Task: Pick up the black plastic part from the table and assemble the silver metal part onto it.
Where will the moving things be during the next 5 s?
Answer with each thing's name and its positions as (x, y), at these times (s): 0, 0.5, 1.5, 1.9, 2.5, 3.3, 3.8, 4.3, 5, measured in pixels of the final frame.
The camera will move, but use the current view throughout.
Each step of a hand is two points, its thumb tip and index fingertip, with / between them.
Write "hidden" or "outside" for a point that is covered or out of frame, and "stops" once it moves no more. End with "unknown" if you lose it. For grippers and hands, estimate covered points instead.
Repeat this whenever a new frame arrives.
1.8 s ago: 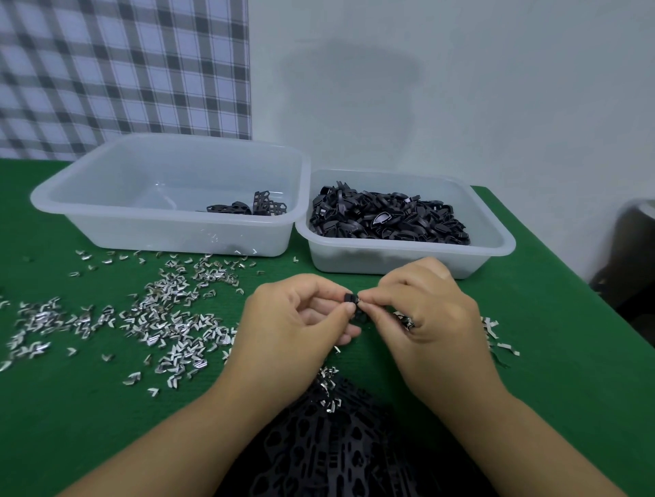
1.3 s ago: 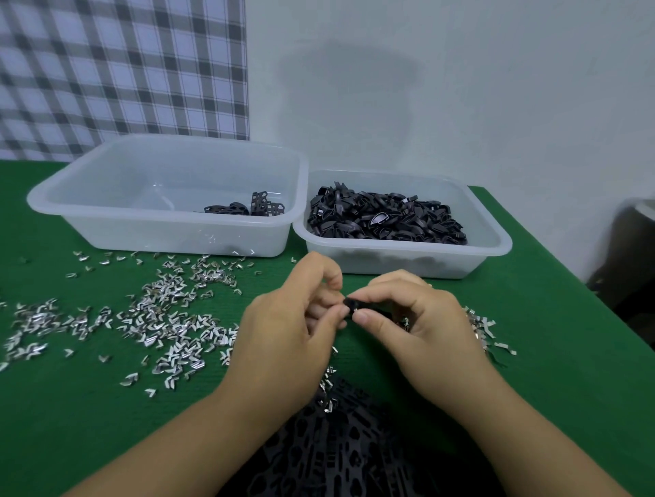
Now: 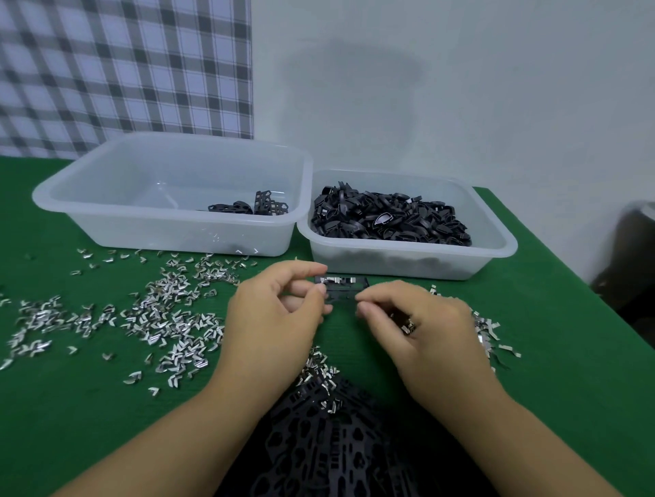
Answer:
black perforated plastic plate: (341, 287) (355, 300) (357, 304) (350, 299) (356, 312) (350, 297) (352, 303) (351, 298) (302, 162)
left hand: (320, 286)/(332, 270) (339, 298)/(347, 279) (344, 303)/(362, 294) (350, 307)/(357, 303) (345, 304)/(346, 304) (329, 285)/(333, 290) (331, 286)/(339, 292) (335, 289)/(344, 287) (319, 263)/(332, 282)
right hand: (358, 306)/(353, 305) (378, 293)/(375, 291) (359, 313)/(354, 305) (357, 300)/(345, 293) (352, 231)/(347, 226) (375, 299)/(366, 278) (371, 306)/(363, 291) (372, 299)/(360, 295) (328, 170)/(324, 151)

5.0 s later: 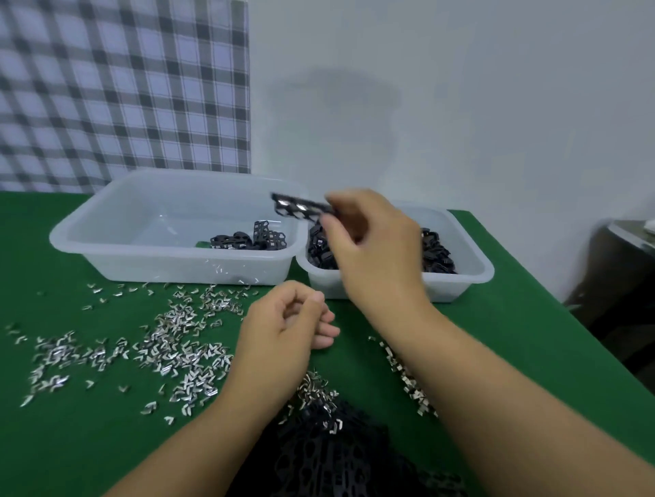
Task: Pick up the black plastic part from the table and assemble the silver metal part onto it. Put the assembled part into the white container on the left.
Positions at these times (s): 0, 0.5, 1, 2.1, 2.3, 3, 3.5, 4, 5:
black perforated plastic plate: hidden hidden hidden (366, 334) (376, 318) (343, 311) (345, 312) (354, 335) (359, 333)
left hand: (318, 294)/(330, 313) (361, 422)/(367, 385) (396, 484)/(398, 450) (352, 324)/(368, 341) (360, 326)/(365, 312) (331, 317)/(340, 304) (331, 319)/(340, 305) (349, 336)/(361, 337) (353, 340)/(347, 330)
right hand: (325, 214)/(320, 198) (338, 330)/(328, 333) (384, 382)/(380, 389) (383, 326)/(374, 308) (385, 318)/(386, 301) (411, 315)/(398, 302) (395, 318)/(393, 327) (371, 338)/(376, 337) (377, 328)/(374, 326)

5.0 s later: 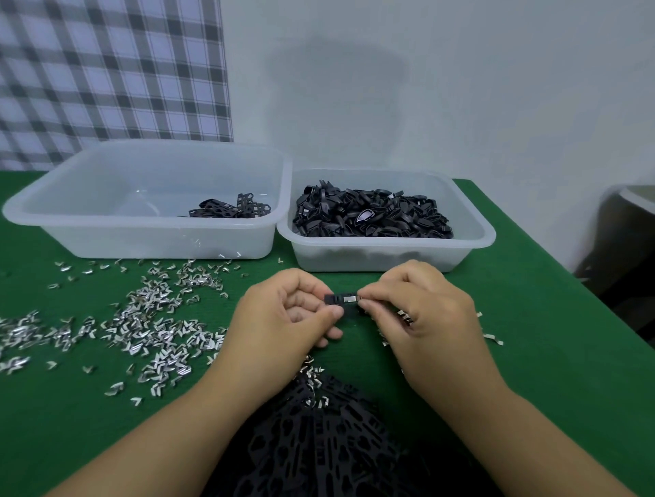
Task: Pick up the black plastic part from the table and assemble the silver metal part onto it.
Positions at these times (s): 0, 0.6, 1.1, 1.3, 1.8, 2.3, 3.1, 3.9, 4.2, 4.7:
small silver metal clip: (350, 299) (347, 299) (346, 301) (346, 301) (332, 293) (334, 296) hidden hidden (335, 292) (338, 294)
left hand: (340, 312)/(332, 302) (344, 309)/(340, 306) (344, 312)/(342, 310) (341, 313)/(343, 311) (326, 302)/(328, 297) (328, 302)/(330, 297) (328, 304)/(347, 297) (333, 297)/(348, 297) (328, 298)/(334, 286) (333, 301)/(336, 292)
right hand: (365, 298)/(361, 296) (362, 300)/(361, 294) (351, 307)/(354, 304) (351, 307)/(350, 308) (401, 263)/(394, 263) (383, 284)/(367, 278) (364, 294)/(354, 278) (363, 296)/(361, 290) (370, 295)/(370, 293) (363, 298)/(365, 296)

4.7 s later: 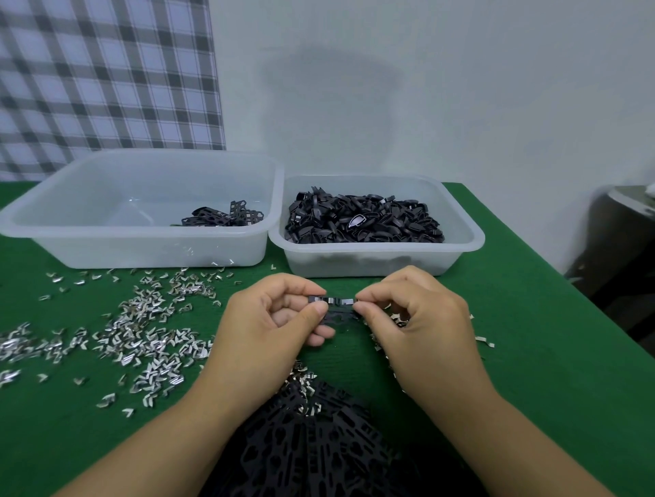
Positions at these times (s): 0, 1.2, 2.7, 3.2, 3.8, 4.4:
black perforated plastic plate: (336, 309) (335, 311) (301, 276) (304, 279) (309, 282) (322, 295)
left hand: (324, 307)/(327, 298) (326, 308)/(330, 299) (291, 283)/(287, 265) (293, 284)/(292, 266) (297, 287)/(299, 269) (308, 298)/(310, 279)
right hand: (355, 303)/(356, 301) (353, 305)/(353, 301) (303, 365)/(278, 350) (306, 356)/(296, 357) (309, 346)/(303, 335) (337, 314)/(326, 308)

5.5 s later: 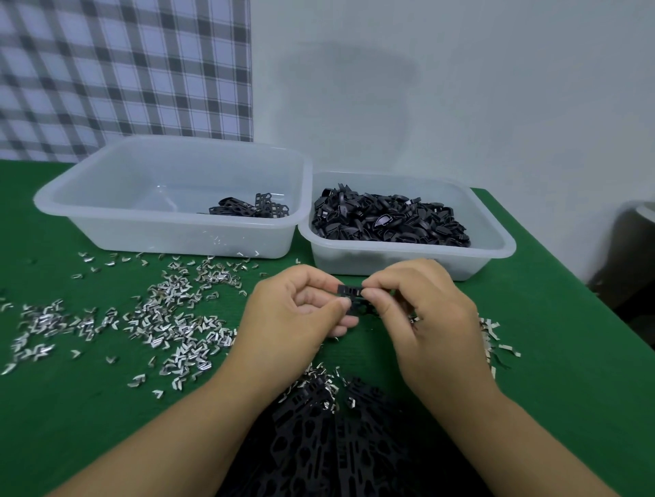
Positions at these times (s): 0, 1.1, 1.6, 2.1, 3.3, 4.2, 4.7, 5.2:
black perforated plastic plate: (355, 300) (353, 298) (354, 302) (361, 303) (343, 281) (357, 298) stops
left hand: (349, 304)/(346, 294) (352, 305)/(344, 297) (354, 310)/(353, 302) (354, 312)/(360, 307) (328, 282)/(333, 265) (348, 301)/(354, 284) (341, 302)/(358, 289) (351, 307)/(365, 293)
right hand: (368, 286)/(364, 286) (369, 289)/(365, 286) (368, 291)/(364, 293) (361, 300)/(355, 292) (351, 312)/(350, 316) (372, 294)/(373, 290) (360, 306)/(355, 286) (362, 304)/(352, 299)

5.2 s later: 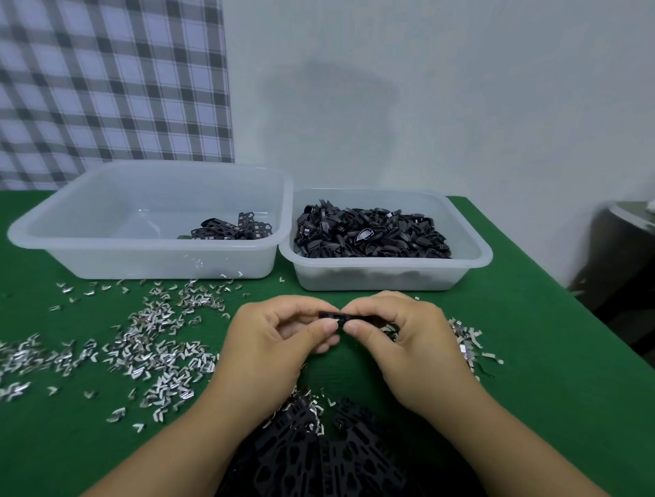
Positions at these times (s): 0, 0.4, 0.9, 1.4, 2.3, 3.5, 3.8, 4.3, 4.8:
left hand: (333, 325)/(345, 311) (329, 318)/(335, 314) (326, 312)/(329, 312) (323, 310)/(328, 310) (317, 305)/(321, 304) (317, 306)/(325, 305) (318, 307)/(329, 306) (324, 311)/(337, 309) (315, 305)/(328, 303)
right hand: (344, 322)/(333, 318) (358, 221)/(344, 219) (356, 232)/(339, 235) (346, 234)/(338, 230) (354, 315)/(346, 300) (356, 321)/(355, 307) (357, 321)/(354, 307) (356, 314)/(348, 314) (351, 315)/(344, 309)

